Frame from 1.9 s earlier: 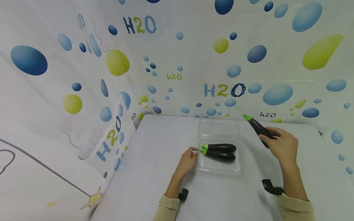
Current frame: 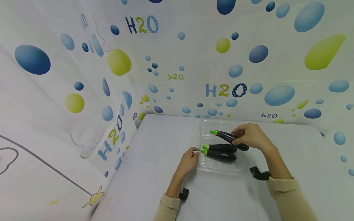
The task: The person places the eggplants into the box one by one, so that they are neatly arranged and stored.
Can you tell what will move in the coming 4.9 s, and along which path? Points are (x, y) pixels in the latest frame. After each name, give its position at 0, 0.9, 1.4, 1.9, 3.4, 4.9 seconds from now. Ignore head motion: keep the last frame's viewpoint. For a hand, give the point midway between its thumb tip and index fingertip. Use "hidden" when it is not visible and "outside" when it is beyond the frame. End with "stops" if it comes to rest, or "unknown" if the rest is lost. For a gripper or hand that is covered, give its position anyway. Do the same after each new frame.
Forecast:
dark purple eggplant with green stem: (230, 138) (223, 150) (221, 154) (220, 159) (219, 164) (220, 164)
right hand: (228, 138) (220, 148) (218, 153) (216, 157) (216, 162) (236, 137)

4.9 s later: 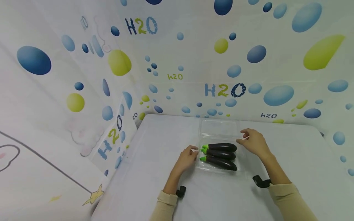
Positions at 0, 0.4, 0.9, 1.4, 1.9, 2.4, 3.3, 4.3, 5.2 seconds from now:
clear plastic box with hinged lid: (220, 146) (220, 146) (220, 146) (220, 146) (221, 144) (221, 143) (220, 153) stops
left hand: (194, 150) (191, 143) (193, 136) (195, 135) (196, 134) (196, 134) (194, 138) (191, 149) (192, 164)
right hand: (235, 136) (239, 137) (239, 137) (238, 138) (237, 137) (238, 137) (242, 141) (244, 153) (243, 170)

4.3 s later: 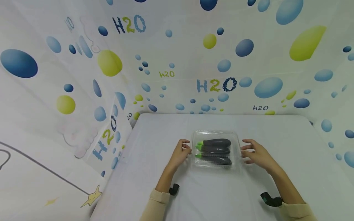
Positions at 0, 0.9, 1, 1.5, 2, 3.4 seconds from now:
left hand: (186, 145) (188, 160) (187, 159) (188, 161) (188, 162) (188, 165)
right hand: (237, 146) (237, 162) (237, 164) (237, 166) (236, 168) (236, 169)

